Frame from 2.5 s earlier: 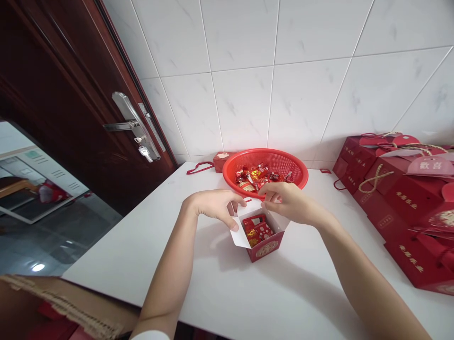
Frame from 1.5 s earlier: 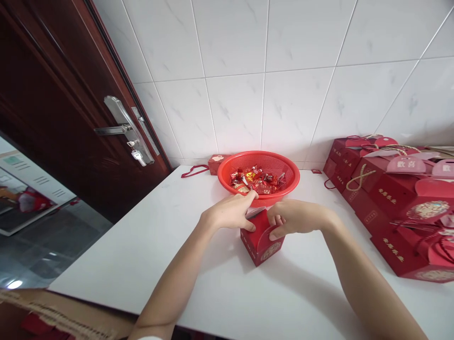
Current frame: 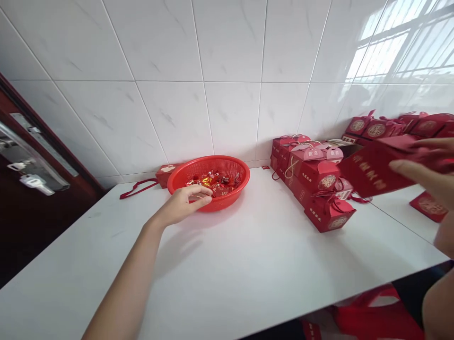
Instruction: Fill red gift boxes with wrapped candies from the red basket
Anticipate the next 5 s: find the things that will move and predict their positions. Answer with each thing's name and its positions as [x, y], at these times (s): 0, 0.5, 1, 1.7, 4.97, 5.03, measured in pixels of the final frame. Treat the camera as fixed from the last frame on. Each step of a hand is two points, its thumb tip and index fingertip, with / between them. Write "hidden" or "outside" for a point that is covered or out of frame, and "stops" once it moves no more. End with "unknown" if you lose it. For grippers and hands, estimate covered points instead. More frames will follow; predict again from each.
red gift box with cord handles: hidden hidden hidden hidden outside [48, 205]
left hand: [214, 198]/[213, 196] [218, 198]/[215, 197] [219, 200]/[216, 199] [217, 201]/[216, 198] outside/[0, 192] [15, 163]/[50, 173]

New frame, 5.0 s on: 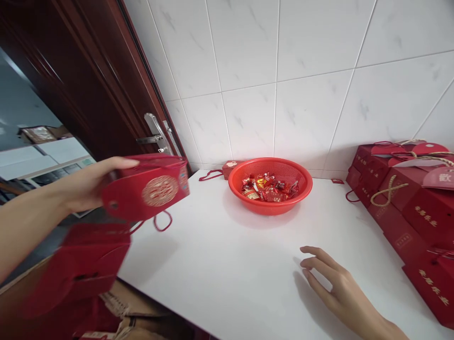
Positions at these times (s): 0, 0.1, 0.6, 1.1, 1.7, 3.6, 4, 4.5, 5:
red gift box with cord handles: [147, 187] [167, 177] [229, 168] [300, 237] [288, 246] [274, 239] stops
red gift box with gold lettering: [82, 264] [128, 252] [225, 221] [227, 217] stops
left hand: [143, 154]/[152, 164] [158, 150]/[170, 157] [235, 154]/[235, 160] [311, 215]/[294, 214] [287, 213]/[279, 224] [253, 229]/[245, 228] [266, 201]/[268, 199] unknown
right hand: [309, 269]/[301, 273] [308, 269]/[301, 273] [305, 264]/[296, 256] [324, 229]/[318, 222] [310, 260]/[297, 222] [286, 232]/[284, 212] [285, 176]/[291, 184] [278, 181]/[281, 184] [279, 180]/[278, 182]

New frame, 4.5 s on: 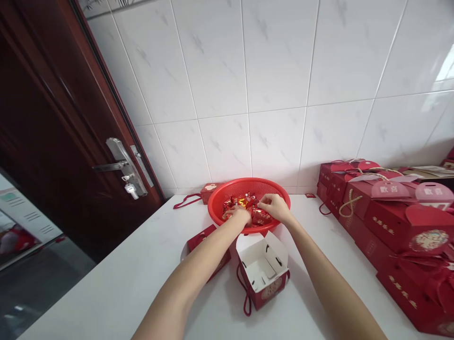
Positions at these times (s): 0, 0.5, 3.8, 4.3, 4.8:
red patterned candy packet: hidden hidden [252, 211] [261, 187] [272, 182]
right hand: [260, 204]/[263, 207] [260, 202]/[260, 204] [258, 218]/[257, 209] [267, 190]/[272, 187] [275, 186]/[279, 179]

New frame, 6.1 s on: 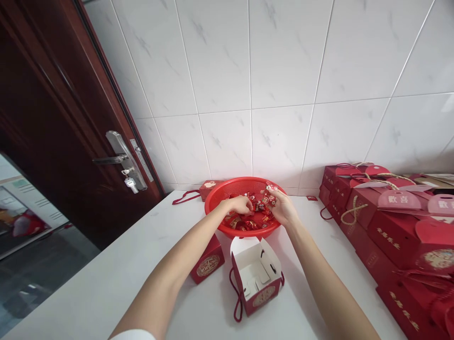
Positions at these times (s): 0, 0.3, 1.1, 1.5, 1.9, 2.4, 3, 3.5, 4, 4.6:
pink wrapped candy: hidden hidden [246, 198] [251, 212] [229, 191] [252, 193] [248, 196] [248, 198] [252, 198] [263, 190]
left hand: [248, 216]/[251, 215] [247, 218]/[251, 216] [256, 203]/[248, 202] [262, 219]/[255, 217] [239, 193]/[232, 194] [260, 197]/[258, 194] [256, 198]/[253, 193] [256, 200]/[253, 192] [239, 209]/[237, 207] [246, 206]/[242, 200]
right hand: [267, 189]/[269, 188] [267, 189]/[268, 189] [265, 190]/[267, 189] [264, 190]/[266, 189] [264, 192]/[265, 190] [263, 191]/[262, 191] [261, 193]/[262, 191] [261, 196]/[263, 194] [264, 191]/[264, 190] [270, 188]/[272, 188]

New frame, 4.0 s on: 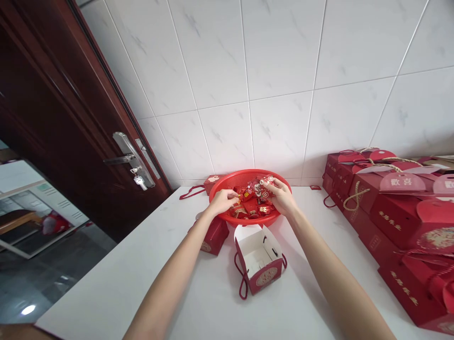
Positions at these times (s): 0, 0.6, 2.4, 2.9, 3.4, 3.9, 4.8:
red patterned candy packet: [264, 189] [272, 184] [273, 185] [273, 184] [270, 185] [279, 179] [251, 237]
pink wrapped candy: [252, 188] [262, 180] [263, 181] [264, 181] [260, 182] [267, 176] hidden
right hand: [263, 181]/[264, 180] [269, 177]/[271, 177] [269, 178]/[271, 177] [269, 178]/[270, 177] [267, 178]/[268, 177] [276, 173]/[274, 170] [252, 242]/[247, 243]

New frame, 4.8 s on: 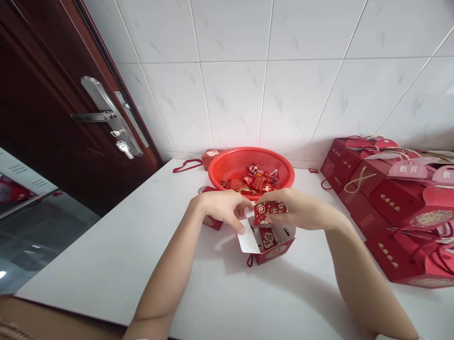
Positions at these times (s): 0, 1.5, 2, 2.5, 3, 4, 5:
red gift box with cord handles: [270, 236] [277, 239] [285, 243] [275, 238] [271, 238] [266, 233] [360, 188]
left hand: [243, 233]/[250, 218] [263, 235]/[263, 217] [297, 238]/[289, 225] [269, 227]/[278, 217] [275, 238]/[272, 213] [270, 224]/[275, 199] [271, 174]/[268, 167]
right hand: [269, 216]/[264, 217] [286, 243]/[288, 223] [291, 238]/[288, 215] [284, 229]/[281, 220] [285, 230]/[288, 227] [295, 201]/[292, 195] outside

